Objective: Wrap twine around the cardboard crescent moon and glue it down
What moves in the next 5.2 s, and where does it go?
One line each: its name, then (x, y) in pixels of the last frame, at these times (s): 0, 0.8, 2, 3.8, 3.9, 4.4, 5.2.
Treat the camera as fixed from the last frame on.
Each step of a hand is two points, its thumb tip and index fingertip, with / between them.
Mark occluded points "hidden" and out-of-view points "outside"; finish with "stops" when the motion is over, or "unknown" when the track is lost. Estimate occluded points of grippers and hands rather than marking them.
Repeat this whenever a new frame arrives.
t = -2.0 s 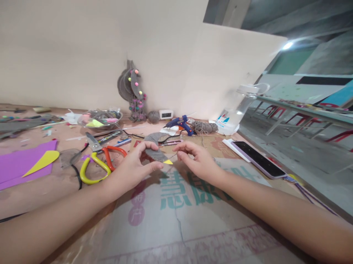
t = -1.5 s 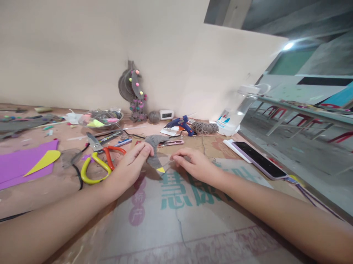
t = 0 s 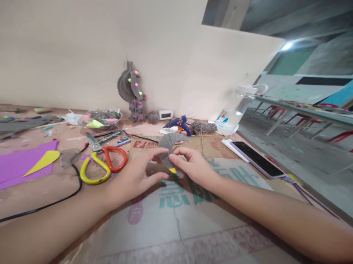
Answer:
twine-wrapped cardboard crescent moon: (166, 145) (164, 147) (158, 144) (154, 143) stops
small pink thread snips: (179, 142) (179, 142) (179, 142) (179, 142) (179, 142) (178, 146) (168, 158)
left hand: (165, 172)/(166, 152) (164, 171)/(166, 159) (160, 165)/(159, 157) (154, 151)/(147, 161) stops
right hand: (170, 155)/(171, 162) (167, 159)/(170, 166) (171, 157)/(167, 161) (198, 126)/(190, 130) (188, 134)/(185, 138) (181, 147)/(178, 142) (172, 163)/(167, 155)

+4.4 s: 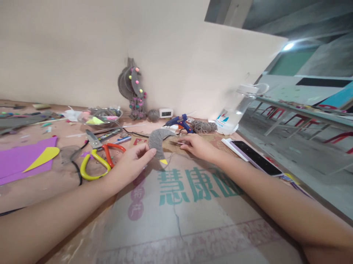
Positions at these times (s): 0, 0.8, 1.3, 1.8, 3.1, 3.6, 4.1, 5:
twine-wrapped cardboard crescent moon: (156, 142) (155, 140) (155, 140) (155, 141) (154, 140) (153, 137) (154, 135) (153, 133)
small pink thread snips: (179, 144) (169, 155) (169, 157) (169, 156) (179, 139) (181, 139) (182, 144) (182, 145)
right hand: (181, 145)/(178, 140) (173, 161)/(167, 153) (173, 162)/(168, 154) (173, 160)/(169, 153) (185, 143)/(180, 136) (185, 142)/(180, 133) (176, 150)/(173, 141) (194, 145)/(190, 142)

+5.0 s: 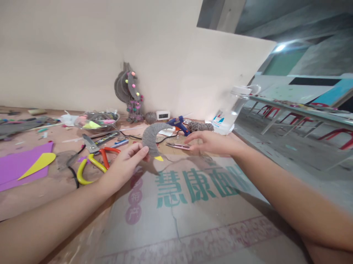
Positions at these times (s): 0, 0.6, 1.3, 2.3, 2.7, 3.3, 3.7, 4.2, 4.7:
twine-wrapped cardboard crescent moon: (149, 136) (150, 153) (160, 152) stops
small pink thread snips: (178, 147) (175, 145) (183, 155) (179, 161) (180, 162) (182, 161) (181, 162) (175, 153) (169, 158)
left hand: (149, 147)/(148, 159) (149, 157)/(140, 167) unknown
right hand: (190, 147)/(187, 144) (182, 147)/(177, 146) (177, 157)/(171, 148) (177, 160)/(173, 160) (177, 160)/(173, 161) (177, 160)/(175, 161) (179, 160)/(175, 160) (181, 151)/(178, 149) (175, 158)/(173, 155)

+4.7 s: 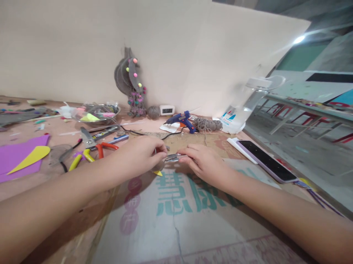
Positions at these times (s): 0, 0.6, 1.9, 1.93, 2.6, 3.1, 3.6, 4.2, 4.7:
twine-wrapped cardboard crescent moon: (157, 161) (157, 161) (157, 161) (157, 161) (161, 149) (164, 145) (158, 141) (146, 151) (143, 140)
small pink thread snips: (173, 158) (181, 146) (186, 142) stops
left hand: (163, 154)/(165, 158) (154, 127)/(150, 139) (156, 161)/(157, 137) (156, 161)/(156, 136) (163, 157)/(160, 133) (160, 152)/(159, 161) (159, 148)/(155, 158) (162, 154)/(161, 149) (155, 145)/(154, 159)
right hand: (180, 159)/(177, 155) (188, 145)/(183, 145) (185, 156)/(178, 148) (185, 156)/(178, 149) (187, 150)/(180, 142) (189, 149)/(181, 149) (178, 160)/(174, 165) (174, 169)/(176, 170) (185, 162)/(186, 163)

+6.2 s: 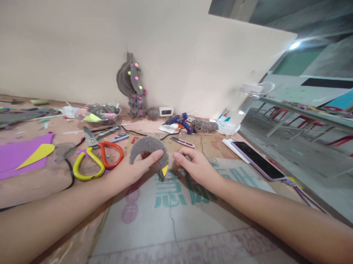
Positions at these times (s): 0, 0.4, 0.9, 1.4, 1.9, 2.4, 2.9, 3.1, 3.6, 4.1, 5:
twine-wrapped cardboard crescent moon: (150, 144) (145, 137) (147, 135) (147, 135) (144, 136) (142, 133) stops
blue hot glue gun: (180, 120) (180, 120) (179, 119) (183, 117) (195, 137) (187, 159) (182, 160) (181, 161) (181, 162) (182, 161) (191, 144)
left hand: (161, 151)/(161, 156) (155, 146)/(154, 150) (153, 141)/(149, 152) (155, 142)/(148, 153) (152, 141)/(145, 151) (149, 140)/(145, 154) (149, 140)/(147, 154) (149, 140)/(147, 154) (149, 140)/(147, 154) (149, 140)/(147, 155) (148, 137)/(146, 151)
right hand: (174, 154)/(179, 166) (195, 136)/(194, 134) (186, 127)/(186, 118) (181, 123)/(181, 122) (188, 145)/(187, 150) (180, 166)/(182, 164) (177, 168)/(186, 167) (176, 168)/(185, 167) (174, 169)/(184, 168) (176, 168)/(187, 167) (186, 150)/(185, 151)

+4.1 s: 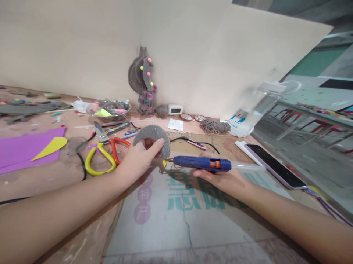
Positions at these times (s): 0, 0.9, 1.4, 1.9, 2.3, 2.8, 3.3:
blue hot glue gun: (202, 164) (211, 146) (200, 107) (190, 116) (193, 115) stops
left hand: (164, 139)/(160, 154) (162, 135)/(159, 150) (162, 136)/(160, 149) (162, 136)/(160, 148) (163, 134)/(160, 146) (165, 137)/(161, 150) (165, 137)/(161, 150)
right hand: (192, 170)/(202, 170) (201, 151)/(199, 152) (196, 113)/(196, 116) (189, 121)/(192, 124) (189, 147)/(187, 143) (175, 166)/(171, 167) (186, 149)/(183, 145)

